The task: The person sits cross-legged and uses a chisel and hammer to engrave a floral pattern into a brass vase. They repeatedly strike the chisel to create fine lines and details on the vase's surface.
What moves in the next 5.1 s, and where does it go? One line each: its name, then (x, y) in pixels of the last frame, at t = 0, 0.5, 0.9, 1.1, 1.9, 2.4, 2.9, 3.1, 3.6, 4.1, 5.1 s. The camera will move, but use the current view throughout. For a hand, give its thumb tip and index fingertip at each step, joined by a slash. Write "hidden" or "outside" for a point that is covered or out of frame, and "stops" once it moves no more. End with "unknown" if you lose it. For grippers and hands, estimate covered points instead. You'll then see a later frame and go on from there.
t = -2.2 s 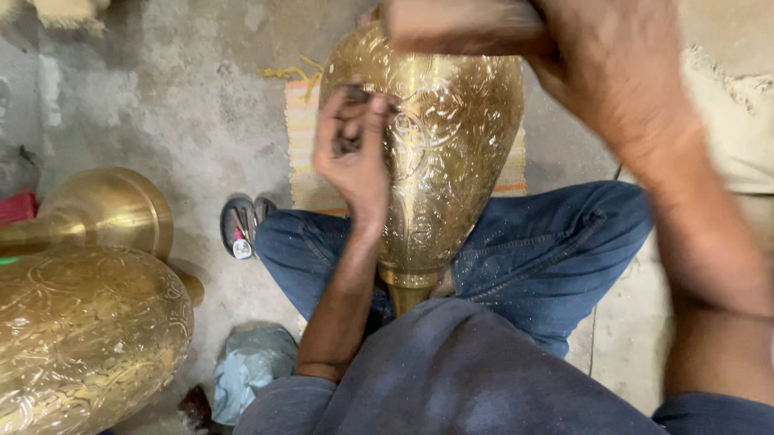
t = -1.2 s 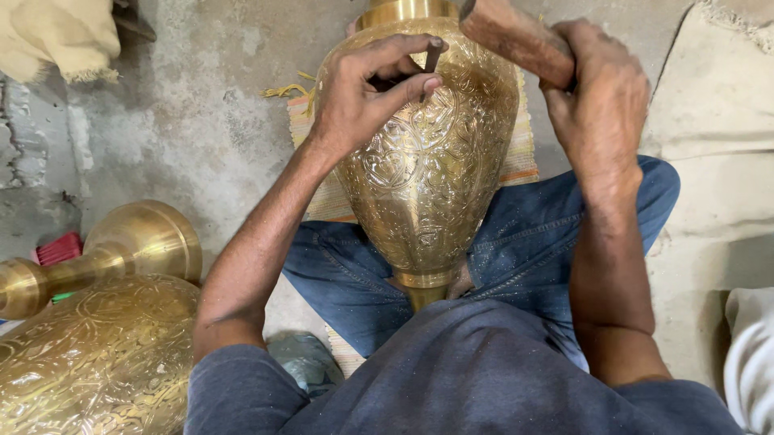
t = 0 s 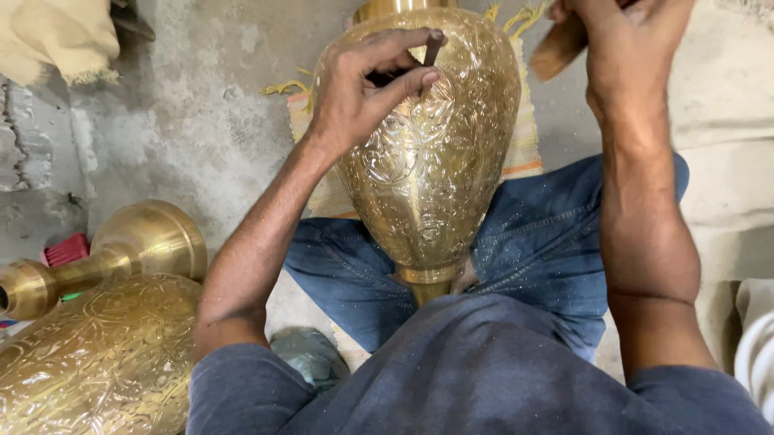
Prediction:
wooden mallet stick: (568, 34) (525, 33) (575, 22) (538, 26) (532, 52) (538, 55) (533, 49) (546, 25) (568, 16) (558, 22) (535, 27)
right hand: outside/(561, 12) (539, 46)/(545, 18) (555, 54)/(558, 37) (547, 53)/(557, 40) (560, 75)/(568, 57) (561, 77)/(574, 62) (545, 60)/(546, 44) (569, 42)/(567, 15) (541, 39)/(570, 31) (552, 46)/(563, 33) (549, 46)/(563, 33)

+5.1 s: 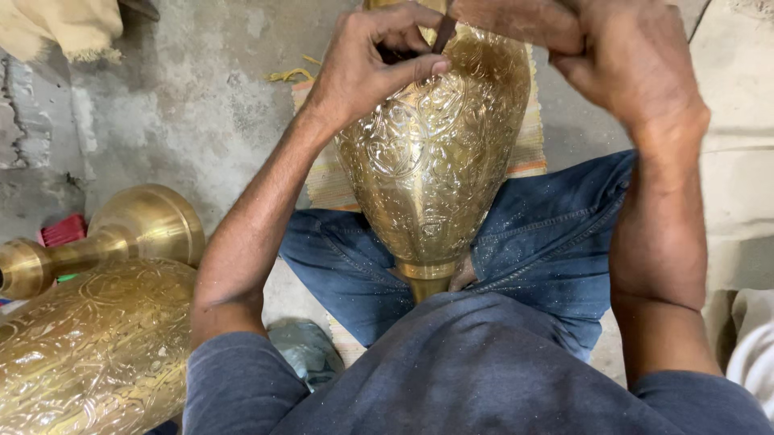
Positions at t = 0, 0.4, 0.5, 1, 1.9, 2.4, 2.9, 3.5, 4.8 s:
small metal chisel: (444, 34) (443, 31) (443, 35) (445, 33) (449, 30) (449, 28) (450, 28) (451, 23) (450, 19)
wooden mallet stick: (547, 24) (585, 13) (543, 28) (539, 32) (563, 23) (561, 22) (541, 30) (552, 25) (592, 12)
left hand: (439, 67)/(440, 25) (441, 66)/(442, 20) (440, 67)/(442, 21) (439, 64)/(443, 18) (441, 68)/(451, 22) (444, 64)/(452, 18) (443, 63)/(449, 15) (444, 61)/(447, 26) (445, 51)/(449, 6)
right hand: (560, 44)/(575, 31) (559, 33)/(578, 20) (550, 47)/(568, 36) (547, 50)/(563, 38) (542, 54)/(565, 46) (542, 45)/(555, 36) (544, 57)/(557, 43) (554, 54)/(571, 36) (562, 39)/(582, 35)

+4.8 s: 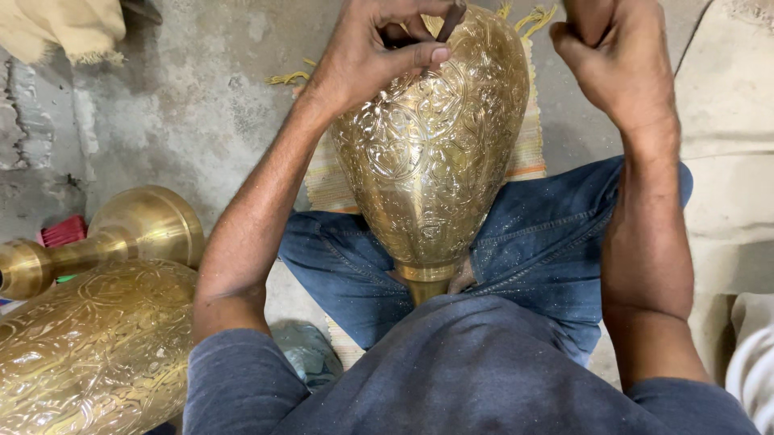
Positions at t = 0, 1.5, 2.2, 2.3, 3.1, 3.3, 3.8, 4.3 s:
small metal chisel: (450, 23) (447, 27) (444, 23) (442, 22) (326, 172) (322, 186) hidden hidden
wooden mallet stick: (590, 17) (547, 25) (572, 6) (538, 17) (546, 128) (549, 114) (533, 66) (556, 82)
left hand: (444, 55)/(449, 10) (445, 53)/(444, 13) (442, 52)/(443, 6) (441, 51)/(442, 7) (339, 173)/(319, 158) (334, 186)/(318, 173) (337, 97)/(341, 89) (340, 96)/(349, 89)
right hand: (561, 43)/(580, 40) (556, 63)/(566, 31) (540, 35)/(562, 21) (550, 48)/(556, 22) (545, 130)/(546, 115) (545, 127)/(561, 112) (497, 83)/(514, 44) (520, 70)/(527, 54)

